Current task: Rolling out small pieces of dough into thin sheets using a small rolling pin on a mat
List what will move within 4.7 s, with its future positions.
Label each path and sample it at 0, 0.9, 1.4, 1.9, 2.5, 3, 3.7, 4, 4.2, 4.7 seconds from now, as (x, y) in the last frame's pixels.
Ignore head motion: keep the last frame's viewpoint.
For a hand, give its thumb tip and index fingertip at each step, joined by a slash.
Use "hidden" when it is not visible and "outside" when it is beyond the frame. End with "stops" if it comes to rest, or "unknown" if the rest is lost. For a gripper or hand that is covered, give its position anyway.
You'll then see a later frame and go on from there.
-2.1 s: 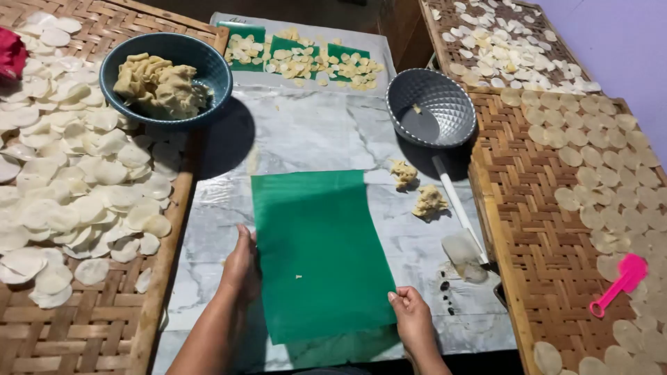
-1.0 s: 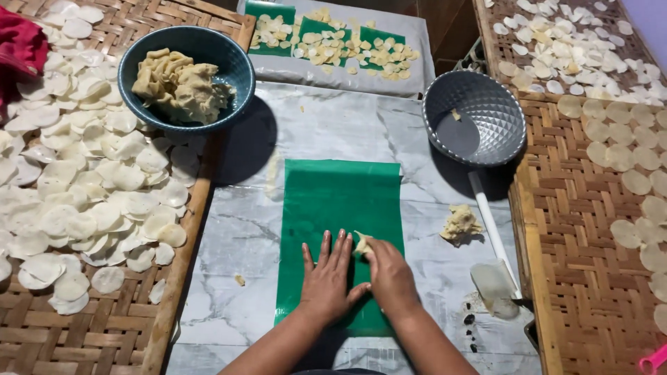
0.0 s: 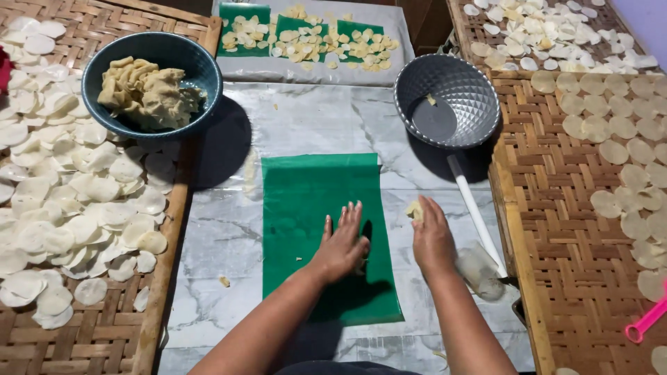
white rolling pin: (476, 215) (459, 208) (458, 213) (458, 213) (450, 184) (436, 222) (357, 252) (351, 247) (350, 255) (348, 268)
small dough piece: (361, 265) hidden hidden hidden hidden hidden (319, 254) stops
larger dough piece: (416, 211) (426, 227) stops
left hand: (367, 239)/(360, 205) (378, 251)/(368, 210) (328, 280)/(308, 245) (330, 283)/(311, 247) (375, 221)/(373, 210) (342, 241)/(348, 207) (323, 237)/(314, 207) (325, 228)/(314, 195) (316, 244)/(308, 217) (318, 260)/(312, 230)
right hand: (414, 224)/(421, 196) (462, 213)/(467, 202) (328, 231)/(336, 233) (342, 226)/(342, 205) (452, 200)/(454, 188) (428, 233)/(443, 217) (340, 257)/(359, 221) (341, 239)/(360, 209) (349, 266)/(363, 232) (350, 275)/(364, 242)

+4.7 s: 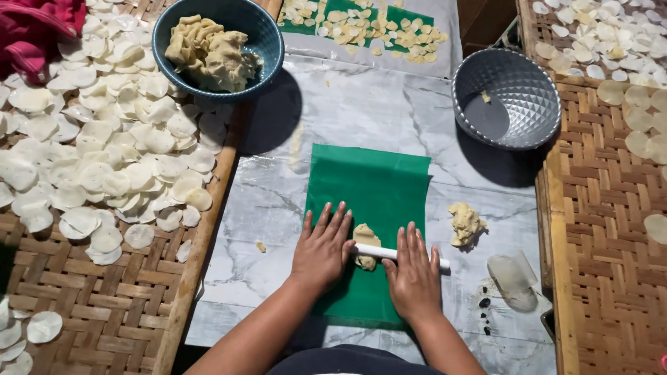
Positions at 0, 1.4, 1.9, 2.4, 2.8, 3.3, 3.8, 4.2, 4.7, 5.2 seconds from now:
white rolling pin: (386, 253) (379, 235) (377, 228) (376, 256) (377, 250) (376, 267) (375, 237) (375, 250) (372, 250) (369, 251)
left hand: (354, 242)/(350, 212) (343, 208)/(340, 180) (349, 215)/(342, 184) (342, 246)/(339, 213) (344, 222)/(339, 194) (343, 253)/(337, 219) (347, 210)/(341, 185) (342, 226)/(337, 198) (349, 321)/(352, 291) (345, 319)/(352, 290)
right hand: (382, 262)/(401, 230) (377, 238)/(388, 209) (386, 239)/(382, 223) (380, 277)/(394, 240) (402, 267)/(388, 240) (393, 288)/(389, 257) (399, 252)/(388, 229) (380, 261)/(392, 232) (342, 248)/(360, 215) (343, 244)/(368, 216)

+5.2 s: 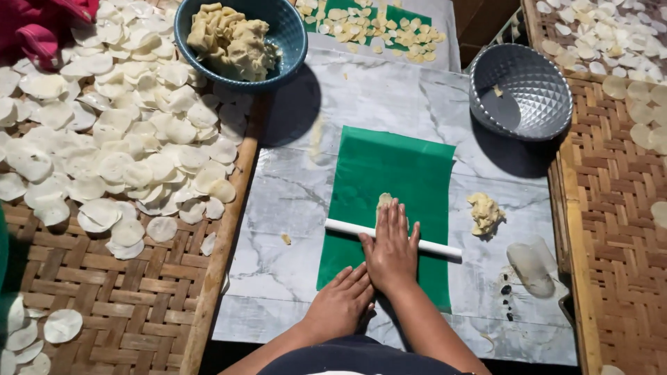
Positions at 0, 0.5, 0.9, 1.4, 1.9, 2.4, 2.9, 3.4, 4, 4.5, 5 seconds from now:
white rolling pin: (393, 239) (395, 215) (399, 235) (396, 225) (409, 249) (400, 255) (397, 257) (395, 254) (401, 245) (399, 242) (400, 248)
left hand: (372, 306)/(378, 277) (369, 301)/(378, 280) (370, 235)/(368, 203) (379, 204)/(370, 173) (361, 238)/(366, 223) (366, 247)/(363, 214) (372, 231)/(364, 199) (369, 232)/(358, 200) (376, 232)/(365, 222) (375, 217)/(368, 187) (373, 216)/(363, 186)
right hand: (363, 234)/(387, 206) (373, 175)/(402, 151) (409, 243)/(422, 216) (403, 219)/(423, 192) (418, 262)/(413, 236) (398, 265)/(419, 231) (412, 248)/(427, 224) (410, 250)/(431, 223) (404, 260)/(425, 225) (402, 245)/(428, 214) (417, 236)/(431, 212)

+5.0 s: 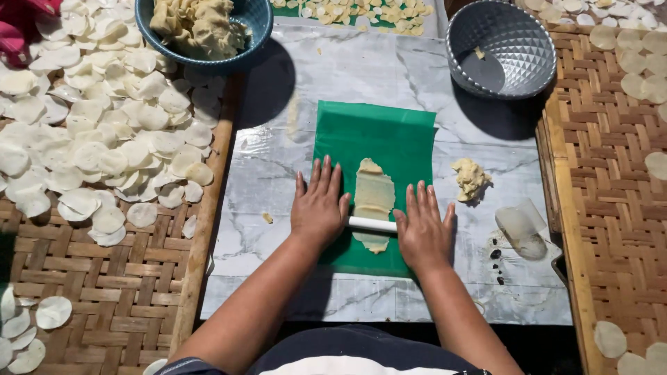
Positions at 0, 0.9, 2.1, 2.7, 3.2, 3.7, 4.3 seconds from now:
white rolling pin: (379, 226) (383, 216) (380, 222) (379, 221) (379, 232) (380, 245) (379, 194)
left hand: (349, 196)/(338, 167) (343, 190)/(340, 160) (345, 194)/(342, 164) (346, 197)/(337, 165) (348, 207)/(339, 175) (336, 247)/(341, 229) (356, 162)/(342, 137)
right hand: (395, 212)/(409, 187) (393, 229)/(395, 205) (391, 229)/(394, 220) (391, 223)/(410, 195) (395, 227)/(406, 201) (415, 260)/(407, 238) (392, 164)/(404, 141)

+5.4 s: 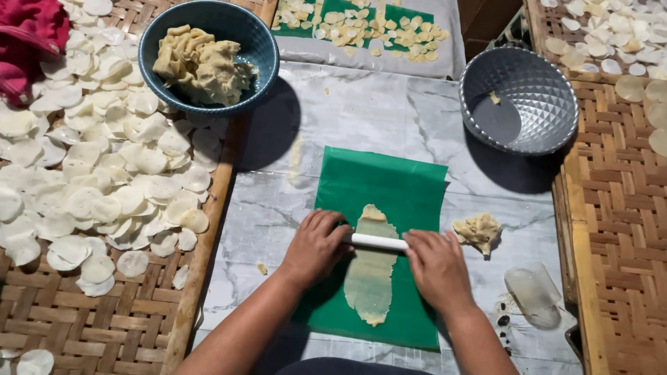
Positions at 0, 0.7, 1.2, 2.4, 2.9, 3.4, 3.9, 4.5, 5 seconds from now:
white rolling pin: (378, 243) (378, 221) (376, 206) (376, 209) (338, 211) (289, 214) stops
larger dough piece: (478, 232) (478, 232) (478, 232) (478, 232) (467, 224) (459, 245) (451, 267) (443, 269) (443, 242)
left hand: (351, 249)/(348, 230) (352, 222)/(361, 196) (359, 186)/(355, 160) (346, 211)/(355, 182) (301, 227)/(301, 210) (257, 243)/(256, 223) stops
right hand: (410, 251)/(406, 236) (391, 237)/(397, 206) (388, 199)/(406, 174) (391, 223)/(407, 193) (463, 231)/(466, 209) (449, 194)/(470, 184) (442, 271)/(462, 243) (425, 283)/(452, 257) (445, 210)/(487, 188)

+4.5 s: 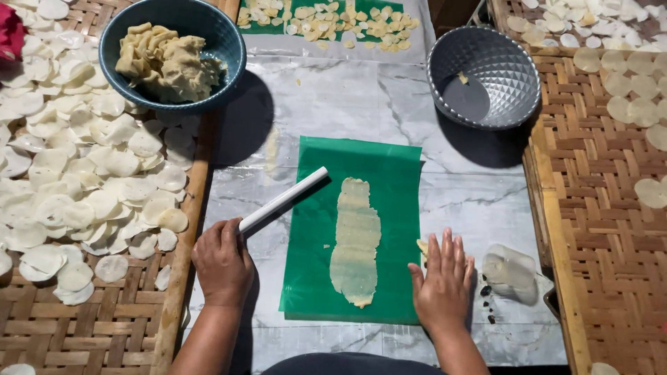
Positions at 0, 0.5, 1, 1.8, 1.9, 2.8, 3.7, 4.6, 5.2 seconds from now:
white rolling pin: (271, 207) (271, 206) (267, 208) (271, 209) (280, 211) (325, 214) (395, 249) (391, 258) (400, 241)
larger dough piece: (424, 249) (424, 223) (423, 201) (397, 243) (394, 239) hidden (395, 246) stops
left hand: (241, 237)/(239, 219) (241, 236)/(240, 219) (237, 236)/(236, 220) (237, 239)/(234, 227) (244, 243)/(241, 231) (283, 241)/(283, 226) (360, 245)/(364, 224) (361, 251)/(351, 223) (367, 215)/(360, 184)
right hand: (408, 264)/(432, 236) (422, 192)/(460, 167) (427, 176)/(462, 158) (384, 248)/(402, 235) (382, 246)/(400, 231) (376, 219)/(389, 191) (430, 235)/(435, 230) (412, 241)/(421, 252) (422, 224)/(431, 230)

